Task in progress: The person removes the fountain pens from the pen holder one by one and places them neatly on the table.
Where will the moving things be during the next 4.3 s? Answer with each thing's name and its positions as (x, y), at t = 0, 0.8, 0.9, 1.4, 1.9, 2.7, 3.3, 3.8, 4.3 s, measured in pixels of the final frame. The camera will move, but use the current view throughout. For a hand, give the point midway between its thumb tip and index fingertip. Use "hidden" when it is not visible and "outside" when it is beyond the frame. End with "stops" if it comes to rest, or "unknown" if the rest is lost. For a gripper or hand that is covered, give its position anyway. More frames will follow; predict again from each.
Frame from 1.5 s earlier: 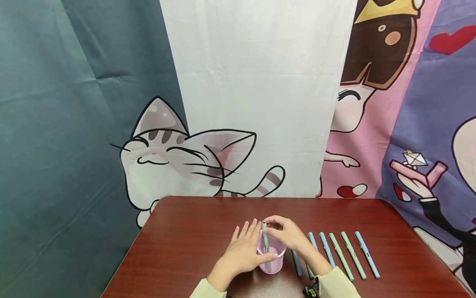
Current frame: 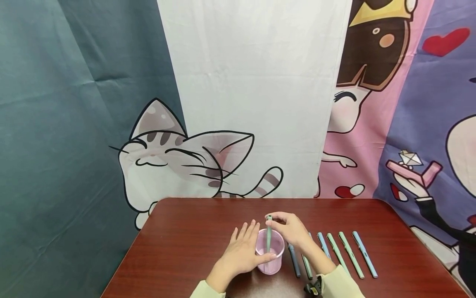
light green fountain pen: (269, 236) (280, 228) (284, 228) (298, 232) (313, 235) (336, 241) (349, 244) (363, 248) (371, 249)
right hand: (265, 222) (282, 208) (284, 207) (295, 209) (310, 212) (332, 218) (345, 222) (357, 227) (367, 229)

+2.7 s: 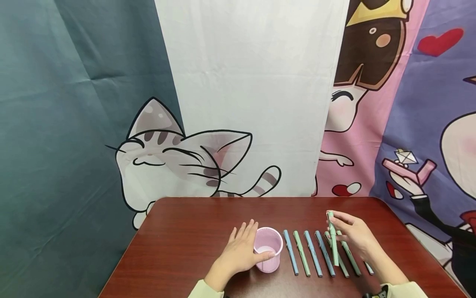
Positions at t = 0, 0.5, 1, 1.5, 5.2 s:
light green fountain pen: (333, 238) (346, 241) (359, 245) (367, 246) (376, 252)
right hand: (330, 216) (342, 220) (354, 225) (364, 226) (369, 231)

